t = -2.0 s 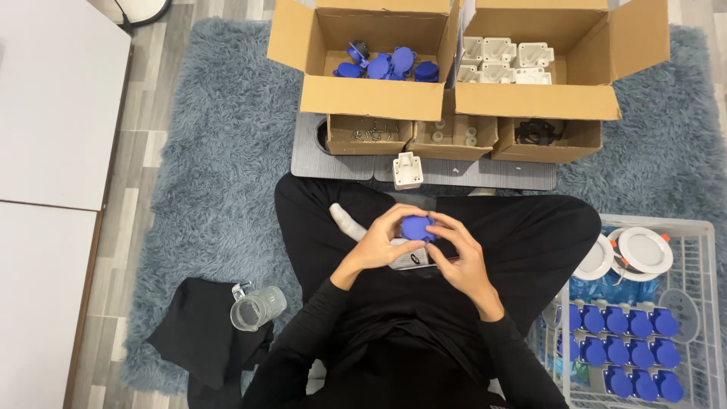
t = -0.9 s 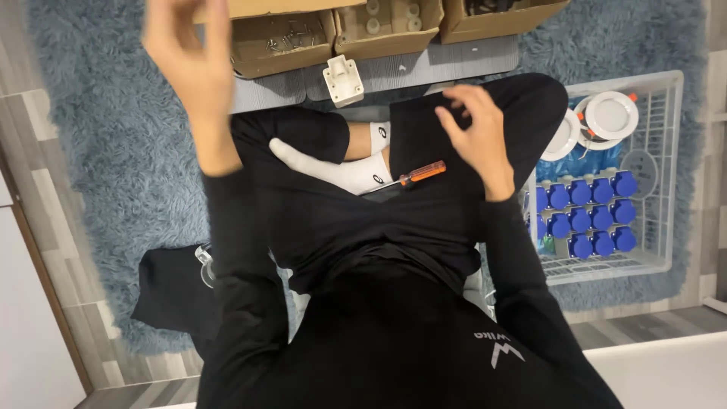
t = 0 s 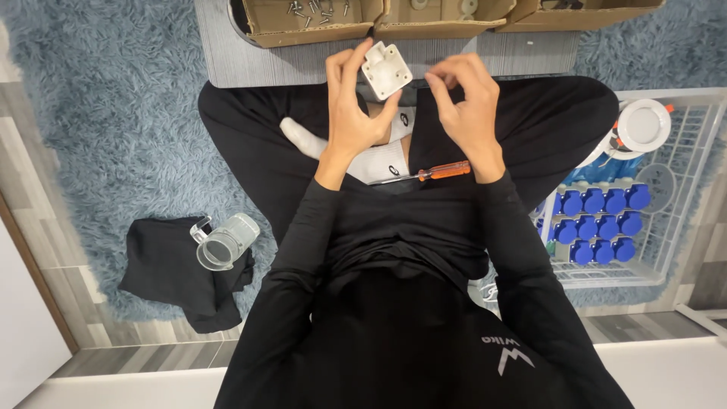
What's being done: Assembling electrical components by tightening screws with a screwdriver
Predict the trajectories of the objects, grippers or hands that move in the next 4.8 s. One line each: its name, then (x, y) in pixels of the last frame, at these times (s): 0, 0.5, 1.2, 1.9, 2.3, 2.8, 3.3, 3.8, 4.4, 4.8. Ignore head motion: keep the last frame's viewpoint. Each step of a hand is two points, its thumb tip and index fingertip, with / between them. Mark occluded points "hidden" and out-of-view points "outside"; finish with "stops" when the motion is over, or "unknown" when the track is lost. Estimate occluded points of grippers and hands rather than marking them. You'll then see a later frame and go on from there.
white plastic socket housing: (386, 70) (394, 84) (382, 92) (382, 96) (381, 96) (381, 95) (383, 94) (380, 87) (385, 98) (394, 91)
left hand: (396, 96)/(371, 46) (410, 102)/(386, 65) (407, 100)/(384, 71) (409, 102)/(386, 75) (409, 104)/(385, 75) (407, 103)/(386, 73) (409, 104)/(388, 72) (403, 106)/(386, 72) (403, 110)/(388, 79) (411, 111)/(388, 80)
right hand: (430, 79)/(432, 75) (407, 81)/(403, 72) (388, 85)/(384, 83) (391, 85)/(383, 83) (393, 86)/(384, 83) (395, 87)/(387, 85) (396, 85)/(387, 83) (396, 82)/(388, 79) (395, 90)/(389, 84) (410, 92)/(404, 86)

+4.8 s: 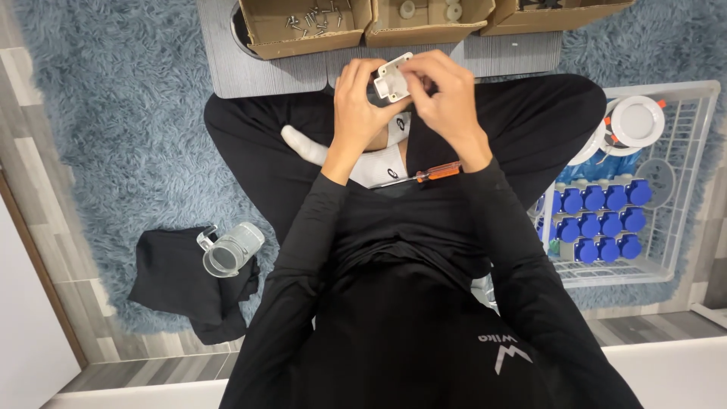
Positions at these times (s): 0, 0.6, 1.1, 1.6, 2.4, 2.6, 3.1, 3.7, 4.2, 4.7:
white plastic socket housing: (393, 80) (399, 79) (404, 68) (399, 66) (390, 71) stops
left hand: (411, 99)/(387, 68) (415, 99)/(390, 55) (400, 97)/(394, 51) (401, 93)/(393, 47) (399, 96)/(390, 46) stops
right hand: (408, 77)/(402, 71) (433, 61)/(431, 53) (433, 67)/(431, 60) (410, 59)/(405, 53) (396, 58)/(388, 54) (395, 57)/(387, 53) (397, 55)/(390, 53) (396, 53)/(389, 50) stops

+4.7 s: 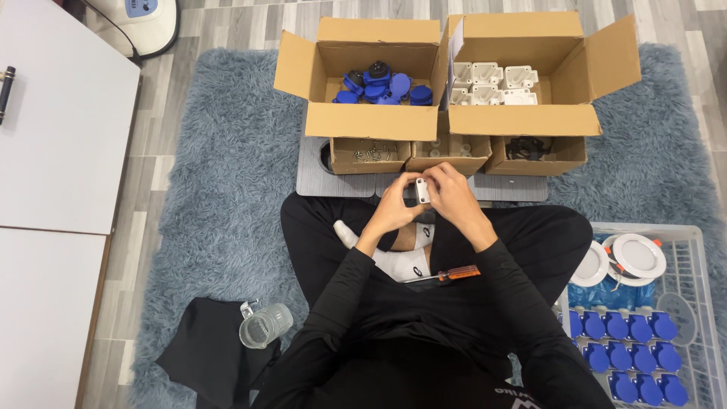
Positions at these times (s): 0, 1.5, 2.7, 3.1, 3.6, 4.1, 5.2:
right hand: (429, 180)/(423, 178) (429, 181)/(423, 179) (428, 182)/(423, 179) (429, 181)/(424, 179) (439, 197)/(433, 195) stops

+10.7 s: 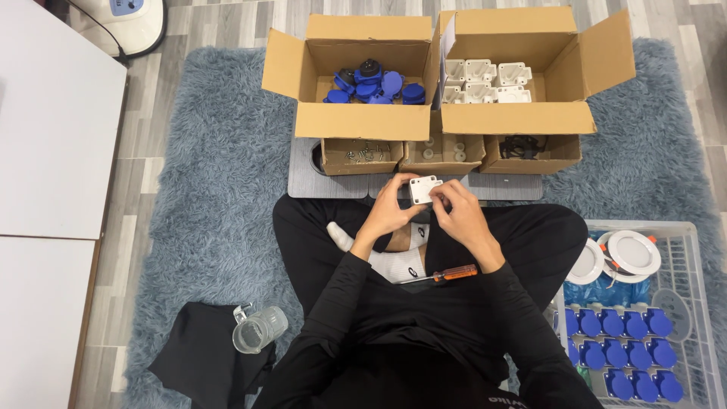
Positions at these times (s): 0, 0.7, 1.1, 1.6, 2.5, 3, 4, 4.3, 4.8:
white plastic socket housing: (424, 190) (416, 203) (421, 211) (424, 220) stops
left hand: (424, 211)/(416, 178) (421, 212)/(410, 178) (422, 222)/(417, 192) (423, 233)/(416, 195) (415, 219)/(415, 201) (412, 222)/(415, 206) (416, 229)/(413, 199) (413, 225)/(412, 200) (411, 222)/(414, 201)
right hand: (436, 199)/(430, 197) (453, 190)/(449, 187) (445, 198)/(441, 189) (422, 228)/(421, 205) (424, 230)/(427, 203) stops

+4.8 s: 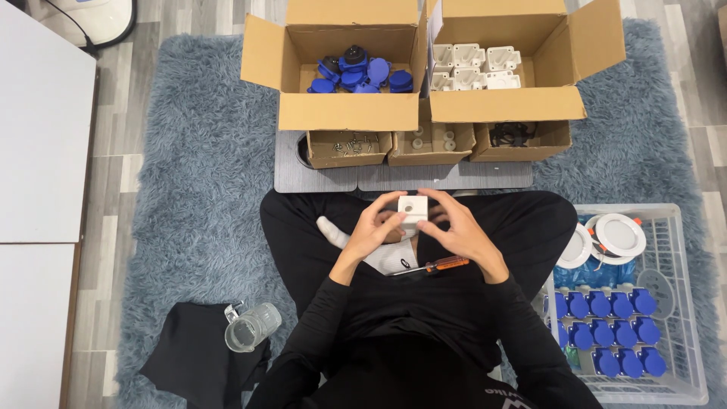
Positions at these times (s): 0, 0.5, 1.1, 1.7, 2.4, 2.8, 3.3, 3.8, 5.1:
left hand: (403, 213)/(405, 190) (411, 223)/(410, 196) (406, 217)/(404, 191) (401, 212)/(403, 192) (404, 218)/(405, 194) (399, 212)/(405, 195) (412, 235)/(409, 203) (406, 223)/(405, 199) (402, 216)/(401, 191)

